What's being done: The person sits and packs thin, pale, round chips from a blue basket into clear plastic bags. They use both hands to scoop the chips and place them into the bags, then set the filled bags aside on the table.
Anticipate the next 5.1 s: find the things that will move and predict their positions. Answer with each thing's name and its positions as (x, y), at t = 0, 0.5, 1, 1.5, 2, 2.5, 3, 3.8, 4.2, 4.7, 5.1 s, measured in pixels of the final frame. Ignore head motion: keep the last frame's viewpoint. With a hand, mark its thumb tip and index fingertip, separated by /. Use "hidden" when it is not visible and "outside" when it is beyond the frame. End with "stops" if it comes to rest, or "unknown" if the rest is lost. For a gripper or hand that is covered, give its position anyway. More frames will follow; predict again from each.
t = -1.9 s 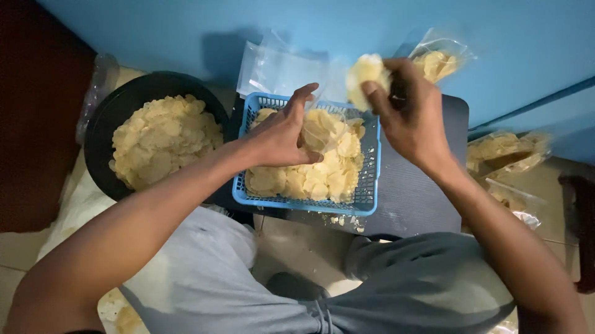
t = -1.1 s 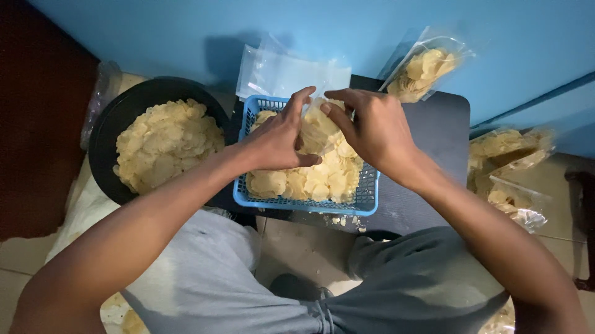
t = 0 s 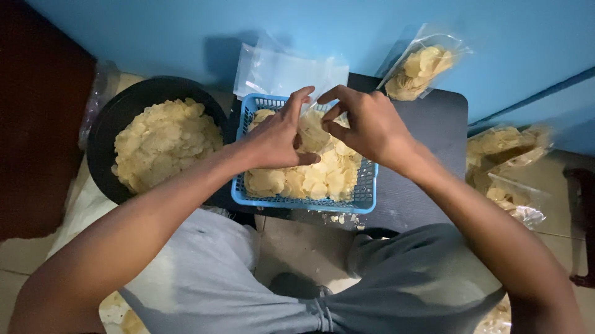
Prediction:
left hand: (315, 155)/(314, 89) (316, 161)/(313, 87) (325, 172)/(313, 85) (323, 170)/(310, 87) (315, 160)/(301, 90) (306, 165)/(303, 98) (306, 166)/(303, 98) (313, 166)/(315, 104) (310, 166)/(313, 103) (308, 165)/(310, 99) (309, 164)/(309, 99)
right hand: (330, 125)/(321, 104) (331, 125)/(326, 126) (322, 136)/(333, 144) (322, 169)/(323, 149) (324, 157)/(318, 138) (352, 167)/(346, 163) (349, 159)/(346, 159) (349, 115)/(355, 106) (345, 121)/(352, 125) (346, 156)/(342, 151) (339, 172)/(339, 167)

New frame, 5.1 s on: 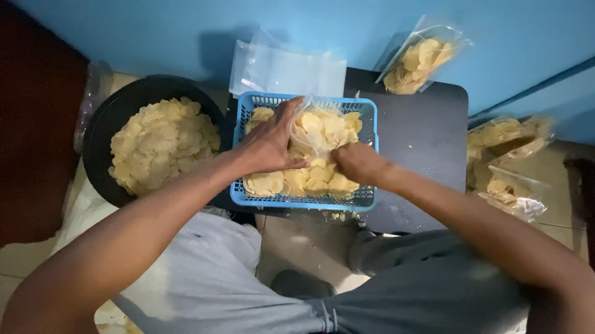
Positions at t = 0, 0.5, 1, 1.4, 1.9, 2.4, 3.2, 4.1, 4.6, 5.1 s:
small pinch of pale chips: hidden hidden hidden hidden (346, 128) (350, 108) hidden hidden hidden hidden
right hand: (339, 168)/(338, 164) (350, 157)/(347, 152) (351, 174)/(350, 170) (350, 187)/(338, 171) (348, 143)/(352, 131) (331, 112)/(338, 98) (354, 140)/(349, 139) (351, 110)/(359, 106) (343, 117)/(346, 99) (329, 114)/(330, 122)

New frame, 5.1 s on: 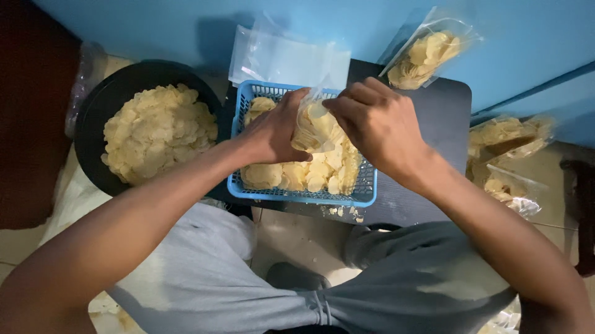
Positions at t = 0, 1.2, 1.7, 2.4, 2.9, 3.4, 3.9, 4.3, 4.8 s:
right hand: (334, 106)/(335, 115) (354, 101)/(333, 102) (336, 168)/(340, 152) (372, 86)/(369, 83) (337, 104)/(345, 118) (330, 113)/(341, 127) (339, 108)/(350, 127) (337, 102)/(347, 120) (335, 109)/(346, 124)

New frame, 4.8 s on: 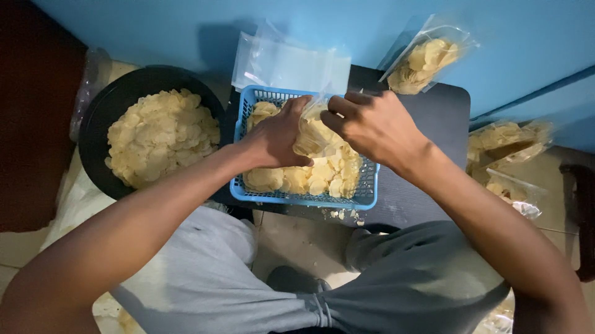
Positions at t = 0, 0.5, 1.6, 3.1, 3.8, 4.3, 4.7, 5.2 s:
left hand: (311, 163)/(312, 100) (314, 165)/(321, 103) (309, 167)/(317, 106) (312, 166)/(320, 108) (308, 157)/(301, 94) (302, 152)/(301, 90) (303, 152)/(302, 91) (304, 158)/(306, 95)
right hand: (334, 113)/(345, 128) (343, 130)/(338, 139) (340, 132)/(340, 137) (339, 139)/(335, 138) (377, 89)/(365, 90) (326, 183)/(322, 172) (326, 174)/(328, 172) (376, 86)/(379, 82)

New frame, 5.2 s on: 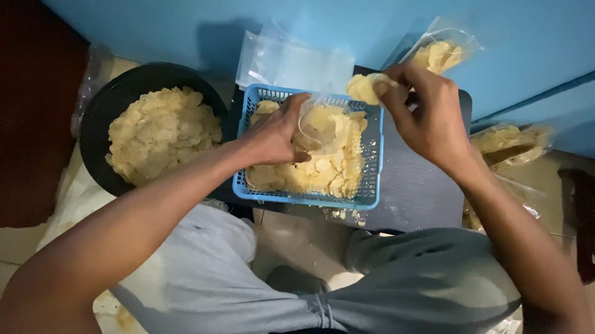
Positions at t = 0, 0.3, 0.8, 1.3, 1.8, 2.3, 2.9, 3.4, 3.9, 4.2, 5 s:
clear plastic bag of chips: (322, 125) (322, 126) (318, 129) (320, 127) (306, 113) (309, 120) (320, 124) stops
handful of pale round chips: (368, 88) (329, 119) hidden hidden hidden hidden hidden hidden hidden hidden hidden
handful of pale round chips: hidden hidden hidden hidden hidden (340, 126) (360, 106) (348, 112) (360, 103) (356, 105) hidden
left hand: (307, 158)/(311, 95) (312, 161)/(319, 101) (311, 160)/(321, 104) (314, 159)/(319, 102) (302, 143)/(297, 85) (303, 151)/(301, 91) (310, 156)/(307, 93) (310, 154)/(311, 96) (311, 154)/(312, 96) stops
right hand: (382, 87)/(384, 83) (345, 126)/(342, 124) (332, 135)/(330, 135) (338, 125)/(326, 122) (346, 141)/(332, 125) (343, 132)/(340, 128) (367, 112)/(371, 109) (364, 117)/(369, 113) (370, 113)/(368, 97) (358, 117)/(359, 102) (342, 120)/(349, 122)

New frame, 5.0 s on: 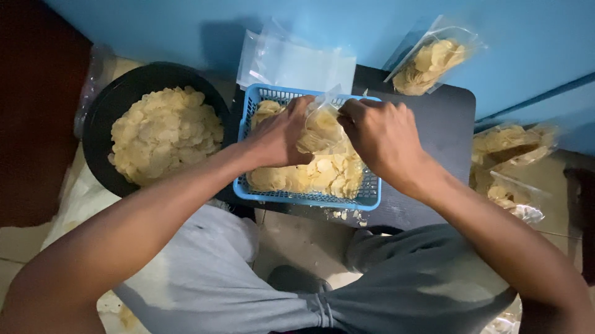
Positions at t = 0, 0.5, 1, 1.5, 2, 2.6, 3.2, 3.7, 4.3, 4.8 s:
clear plastic bag of chips: (323, 126) (326, 127) (325, 127) (324, 123) (322, 123) (315, 117) (306, 95) (303, 94) (312, 108) (315, 118)
left hand: (313, 154)/(316, 98) (312, 158)/(317, 102) (310, 158)/(318, 104) (307, 149)/(311, 92) (315, 147)/(311, 93) (323, 151)/(305, 73) (314, 128)/(292, 65) (312, 125)/(288, 69) (314, 138)/(299, 83) (313, 141)/(305, 91)
right hand: (343, 120)/(349, 121) (354, 122)/(355, 127) (352, 128)/(353, 135) (356, 121)/(347, 123) (339, 119)/(342, 128) (319, 126)/(317, 130) (288, 195)/(288, 171) (305, 184)/(298, 165) (367, 128)/(349, 114) (323, 169)/(325, 159)

